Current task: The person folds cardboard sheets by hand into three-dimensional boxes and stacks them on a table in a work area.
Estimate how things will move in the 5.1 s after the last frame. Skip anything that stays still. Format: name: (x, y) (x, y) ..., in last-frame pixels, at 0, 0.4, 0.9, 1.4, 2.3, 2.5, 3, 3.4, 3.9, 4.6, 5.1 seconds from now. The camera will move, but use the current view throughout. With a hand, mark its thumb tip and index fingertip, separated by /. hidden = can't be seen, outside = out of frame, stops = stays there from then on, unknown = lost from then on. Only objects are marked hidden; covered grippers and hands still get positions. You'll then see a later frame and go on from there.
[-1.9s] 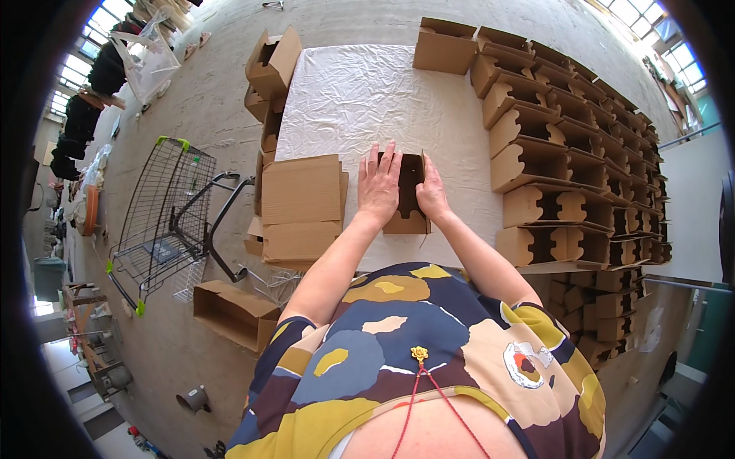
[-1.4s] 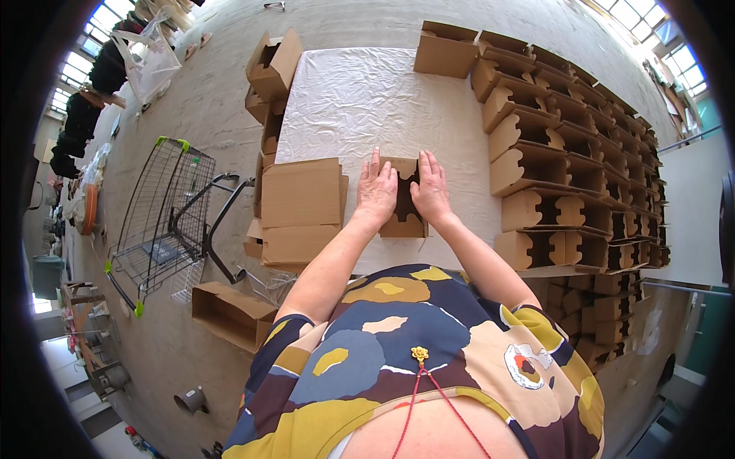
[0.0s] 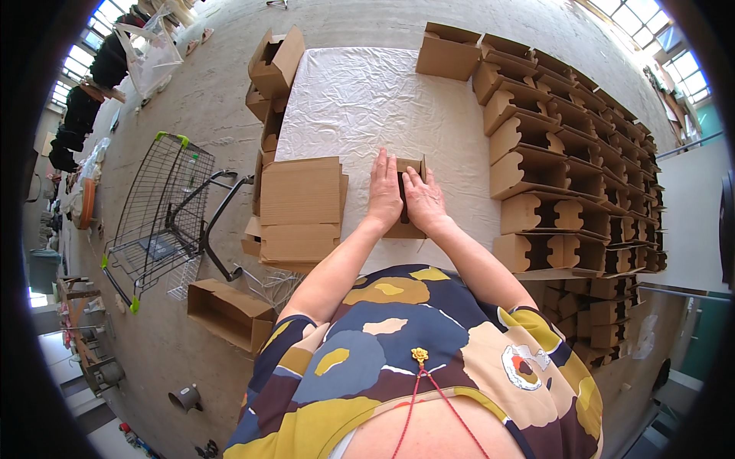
brown cardboard box: (403, 199) (403, 198) (399, 198) (401, 198) (399, 200) (401, 198) (436, 122) (453, 78) stops
left hand: (396, 181)/(394, 155) (410, 194)/(408, 166) (402, 193)/(401, 172) (400, 189)/(399, 167) (388, 192)/(367, 172) (379, 209)/(367, 192) (360, 220)/(355, 210) (351, 236)/(345, 225) (339, 241)/(334, 231) (280, 228)/(264, 222) (289, 222)/(279, 215)
right hand: (412, 195)/(407, 173) (416, 194)/(411, 179) (423, 182)/(423, 164) (405, 188)/(418, 164) (410, 185)/(428, 152) (403, 193)/(428, 161) (457, 135)/(454, 141) (465, 85)/(458, 89) (462, 94)/(460, 101) (349, 232)/(350, 216) (355, 223)/(354, 215)

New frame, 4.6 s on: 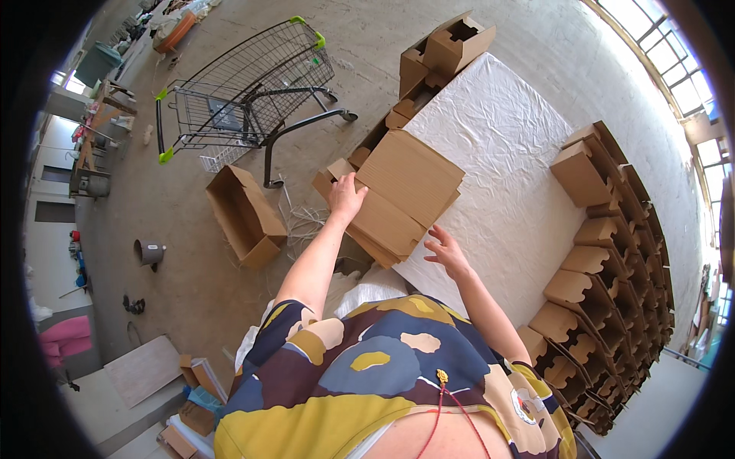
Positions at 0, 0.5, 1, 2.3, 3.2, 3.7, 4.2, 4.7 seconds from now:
brown cardboard box: (397, 195) (407, 200) (478, 234) (488, 233) (494, 225) (490, 224) (493, 231) (483, 231)
left hand: (364, 189)/(352, 173) (385, 197)/(380, 183) (469, 249)/(473, 244) (476, 213)/(482, 206) (484, 260)/(482, 254) (474, 260)/(475, 258) (485, 288)/(492, 270) (468, 268)/(473, 262)
right hand: (426, 241)/(432, 225) (437, 238)/(436, 227) (492, 234)/(500, 225) (504, 260)/(514, 236) (506, 256)/(513, 235) (504, 256)/(510, 235) (504, 258)/(509, 240) (531, 238)/(549, 236)

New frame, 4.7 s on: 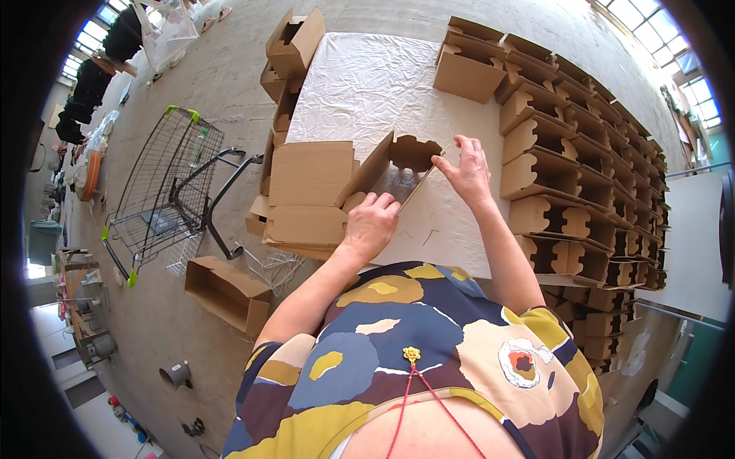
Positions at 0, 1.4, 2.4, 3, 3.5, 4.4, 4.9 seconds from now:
brown cardboard box: (388, 178) (416, 179) (414, 178) (406, 174) (422, 168) (418, 169) (430, 177)
left hand: (394, 217)/(394, 210) (402, 193)/(400, 188) (388, 193)/(398, 181) (417, 227)/(429, 200) (415, 225)/(420, 196) (408, 191)/(391, 157) (398, 178)/(408, 152)
right hand: (435, 154)/(455, 142) (458, 174)/(459, 183) (441, 204)/(450, 190) (443, 167)/(445, 169) (453, 175)/(455, 176) (447, 179)/(448, 171) (429, 193)/(431, 204)

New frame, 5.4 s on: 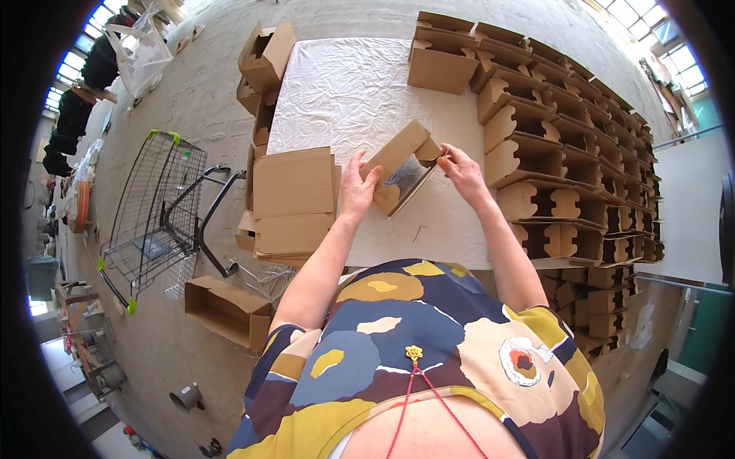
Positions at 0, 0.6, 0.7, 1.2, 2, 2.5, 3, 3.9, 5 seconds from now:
brown cardboard box: (401, 168) (395, 172) (395, 172) (396, 173) (390, 177) (399, 180) (394, 180) (390, 191) (397, 186)
left hand: (380, 166)/(364, 153) (371, 169)/(370, 157) (370, 169)/(366, 159) (384, 176)/(372, 174) (364, 185)/(344, 160) (370, 174)/(367, 149) (369, 167)/(367, 145) (405, 211)/(405, 203) (410, 214)/(402, 207)
right hand: (436, 159)/(442, 147) (427, 174)/(433, 174) (428, 174)/(432, 173) (425, 170)/(432, 170) (421, 175)/(438, 156) (424, 182)/(433, 173) (418, 182)/(434, 180) (418, 203)/(408, 201) (423, 210)/(425, 204)

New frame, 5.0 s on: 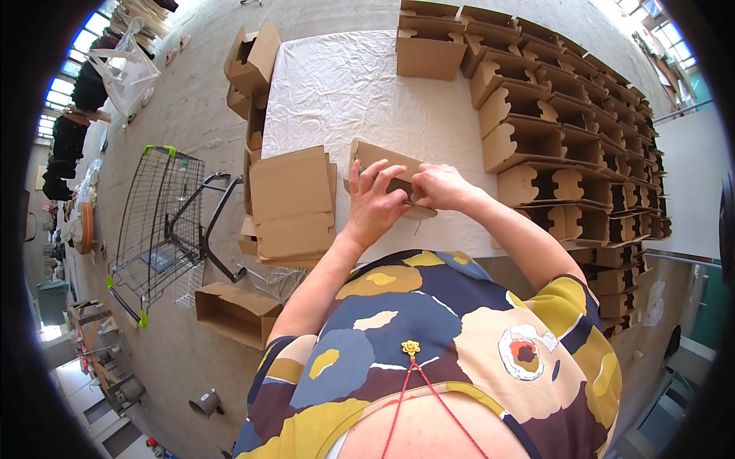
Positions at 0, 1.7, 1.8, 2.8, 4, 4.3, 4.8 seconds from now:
left hand: (408, 207)/(399, 201) (395, 192)/(384, 187) (395, 193)/(385, 185) (384, 193)/(373, 182) (384, 206)/(378, 152) (361, 172)/(333, 131) (361, 177)/(353, 153)
right hand: (422, 201)/(424, 195) (432, 194)/(433, 192) (432, 195)/(433, 192) (420, 210)/(426, 193) (396, 211)/(397, 165) (408, 193)/(414, 152) (424, 174)/(408, 179)

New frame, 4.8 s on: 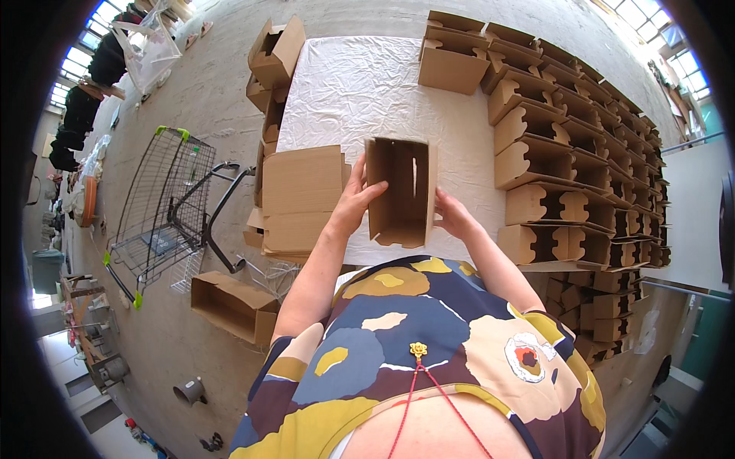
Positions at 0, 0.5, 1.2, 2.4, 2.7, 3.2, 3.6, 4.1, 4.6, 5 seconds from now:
left hand: (377, 180)/(370, 156) (387, 188)/(372, 149) (385, 177)/(390, 138) (410, 192)/(407, 180) (425, 210)/(413, 193) (406, 228)/(408, 223) (403, 216)/(410, 198) (411, 196)/(413, 161) (413, 193)/(416, 157) (393, 191)/(379, 151)
right hand: (437, 183)/(420, 188) (423, 182)/(434, 159) stops

